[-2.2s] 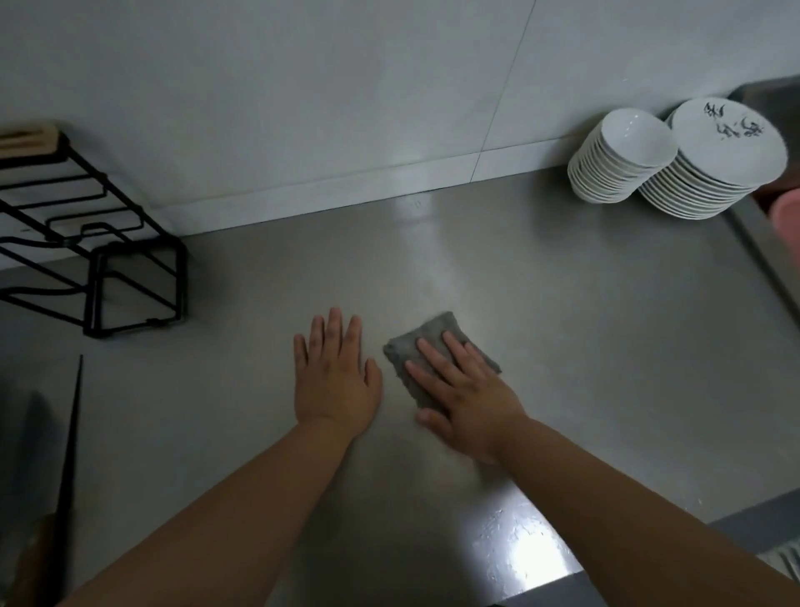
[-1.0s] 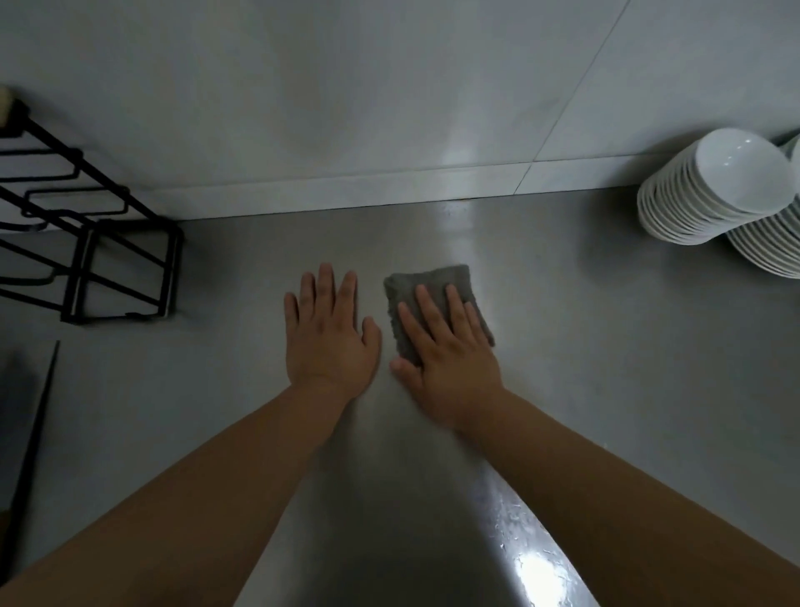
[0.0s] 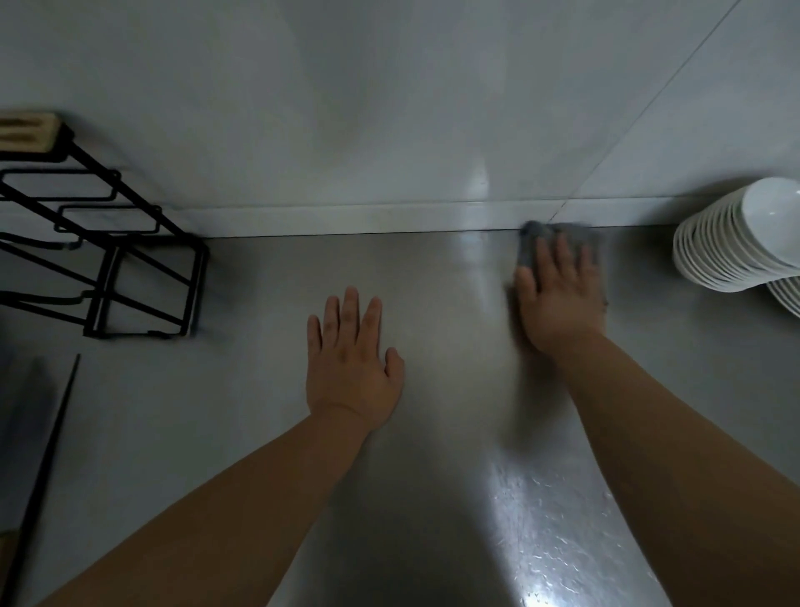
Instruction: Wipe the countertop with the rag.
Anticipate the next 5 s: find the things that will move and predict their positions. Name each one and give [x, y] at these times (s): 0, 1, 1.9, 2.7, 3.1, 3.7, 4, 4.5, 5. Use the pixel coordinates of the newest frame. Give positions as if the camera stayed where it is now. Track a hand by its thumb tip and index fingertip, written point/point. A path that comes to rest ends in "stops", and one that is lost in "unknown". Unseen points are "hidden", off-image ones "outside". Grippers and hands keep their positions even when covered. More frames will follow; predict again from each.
gray rag: [560, 257] [551, 367] [610, 323] [674, 310] [660, 301] [748, 322] [738, 308] [731, 340] [728, 413]
left hand: [390, 347]/[370, 296] [389, 348]/[371, 299] [548, 345]/[525, 295] stops
right hand: [524, 267]/[545, 240] [499, 389]/[530, 346] [572, 352]/[572, 309] [634, 331]/[650, 298] [625, 329]/[639, 290] [709, 340]/[731, 312] [703, 315]/[739, 290] [688, 345]/[715, 320] [690, 433]/[701, 389]

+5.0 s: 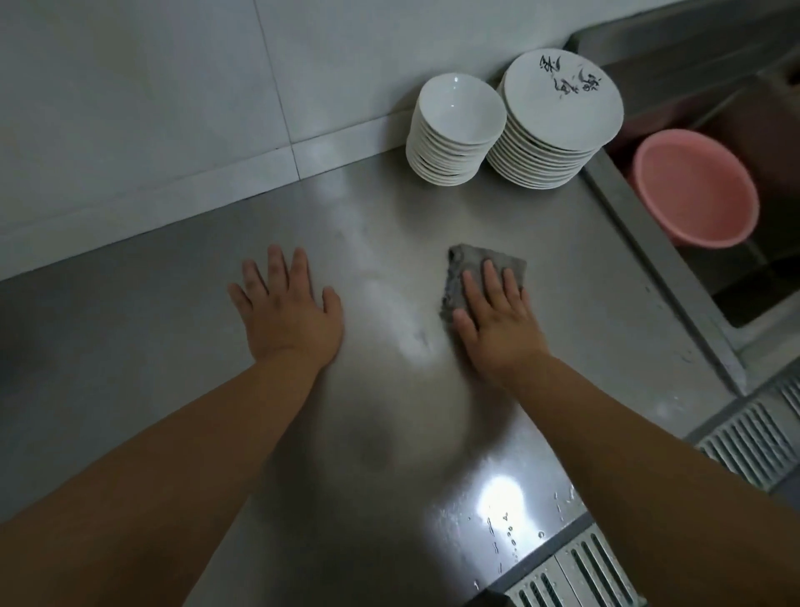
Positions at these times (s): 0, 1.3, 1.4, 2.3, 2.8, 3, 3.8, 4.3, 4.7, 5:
gray rag: [482, 283] [492, 398] [483, 406] [425, 554] [529, 534] [456, 563] [554, 491] [653, 419] [600, 446] [622, 364]
left hand: [325, 289]/[294, 254] [305, 464]/[281, 405] [304, 466]/[280, 407] [366, 531]/[358, 468] [376, 531]/[362, 462] [376, 531]/[361, 463] [456, 495]/[449, 431] [509, 412]/[481, 360] stops
right hand: [456, 311]/[468, 272] [450, 435]/[473, 378] [422, 442]/[455, 386] outside/[393, 564] [461, 601]/[497, 516] outside/[434, 581] [506, 519]/[546, 458] [617, 441]/[646, 395] [569, 510]/[576, 430] [590, 396]/[599, 340]

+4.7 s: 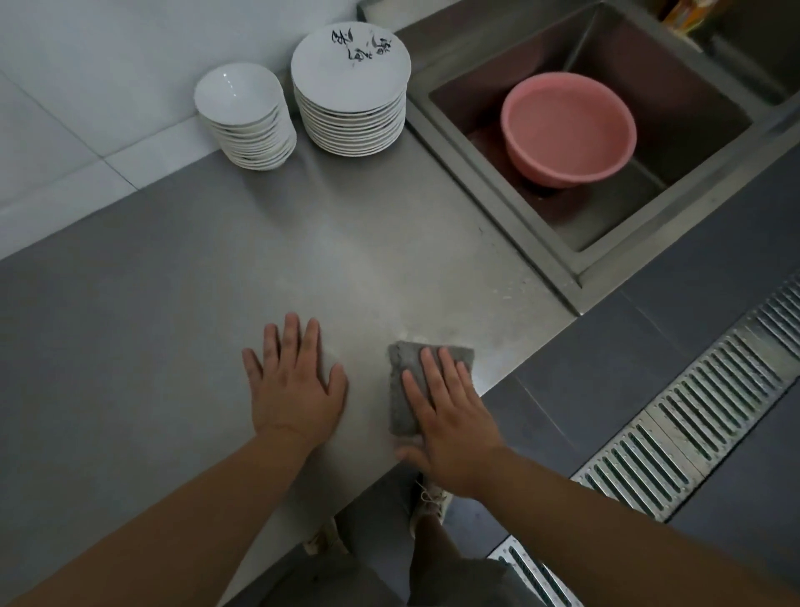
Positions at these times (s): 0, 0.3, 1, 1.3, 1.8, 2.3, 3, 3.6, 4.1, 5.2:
gray rag: [429, 382] [442, 301] [424, 265] [385, 348] [386, 310] [379, 205] [347, 197] [403, 164] [411, 152] [497, 254]
left hand: [335, 363]/[308, 320] [333, 361]/[308, 320] [330, 366]/[308, 321] [331, 366]/[307, 322] [332, 366]/[306, 323] [288, 266]/[259, 234] [288, 258]/[257, 225] [366, 224]/[337, 198] [372, 230]/[342, 199] [377, 234]/[348, 206]
right hand: [395, 444]/[410, 371] [409, 336]/[425, 284] [390, 302]/[402, 256] [389, 411]/[368, 352] [371, 368]/[367, 311] [346, 234]/[364, 200] [318, 233]/[331, 195] [379, 184]/[392, 152] [375, 166]/[405, 134] [459, 270]/[492, 242]

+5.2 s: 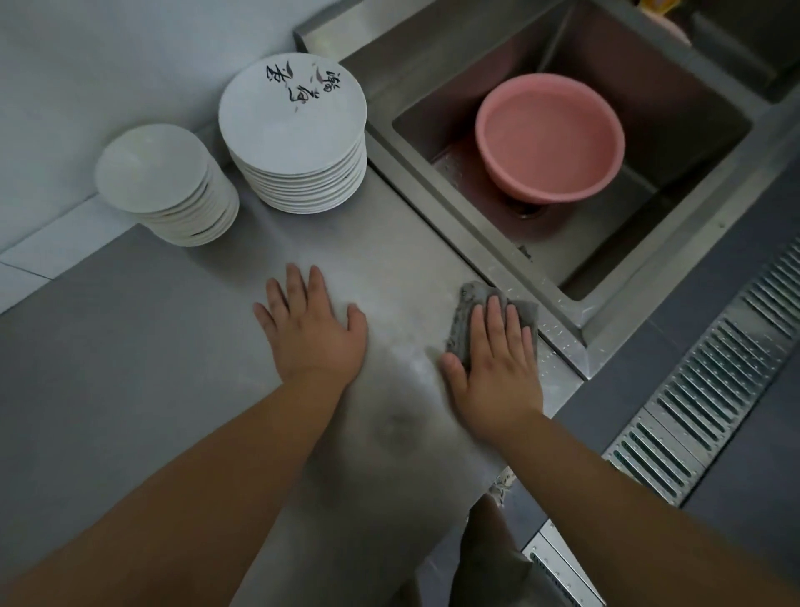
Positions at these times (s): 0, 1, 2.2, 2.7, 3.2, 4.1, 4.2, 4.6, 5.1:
gray rag: [490, 323] [562, 355] [458, 200] [576, 310] [706, 222] outside outside outside hidden
left hand: [349, 308]/[311, 275] [446, 400]/[411, 353] [453, 331]/[422, 289] [448, 324]/[417, 284] [583, 299]/[552, 261] [727, 234]/[700, 226] [716, 236]/[682, 219] [627, 299]/[577, 280] [551, 579]/[475, 561]
right hand: [448, 349]/[482, 304] [498, 392]/[511, 330] [430, 246]/[428, 204] [571, 350]/[547, 314] [675, 261]/[651, 241] outside outside/[790, 124] [687, 215]/[653, 178] [594, 441]/[528, 383]

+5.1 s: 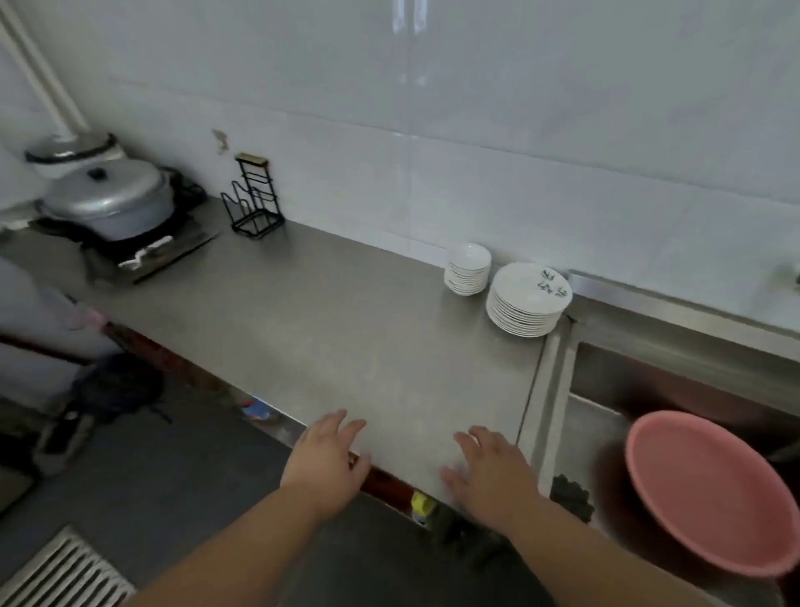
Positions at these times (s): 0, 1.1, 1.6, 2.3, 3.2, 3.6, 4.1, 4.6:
white vegetable peeler: [145, 253] [145, 253] [145, 253] [145, 253] [145, 253] [150, 252] [138, 241] [152, 187]
left hand: [367, 450]/[362, 418] [81, 368]/[70, 354] [71, 317]/[58, 305] [67, 272]/[74, 256] [142, 249]/[147, 234] [147, 249]/[154, 244] [139, 244]/[138, 238] [157, 193]/[158, 185]
right hand: [443, 460]/[456, 427] [159, 350]/[175, 330] [152, 300]/[167, 287] [126, 275]/[151, 265] [168, 258]/[192, 253] [167, 259]/[190, 259] [173, 255]/[195, 253] [184, 206]/[208, 201]

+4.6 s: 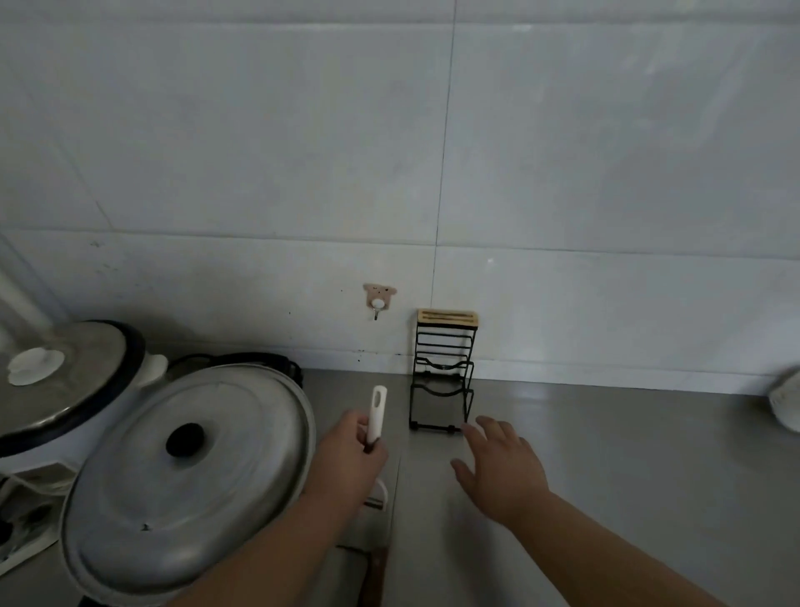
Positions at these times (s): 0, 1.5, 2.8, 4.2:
white vegetable peeler: [375, 438] [375, 341] stops
cleaver with wooden handle: [372, 532] [372, 532] [372, 532] [417, 554]
left hand: [381, 443]/[375, 428] [378, 345]/[372, 341] [358, 577]/[340, 529] outside
right hand: [454, 455]/[464, 422] [462, 362]/[474, 351] [415, 535]/[427, 486] outside

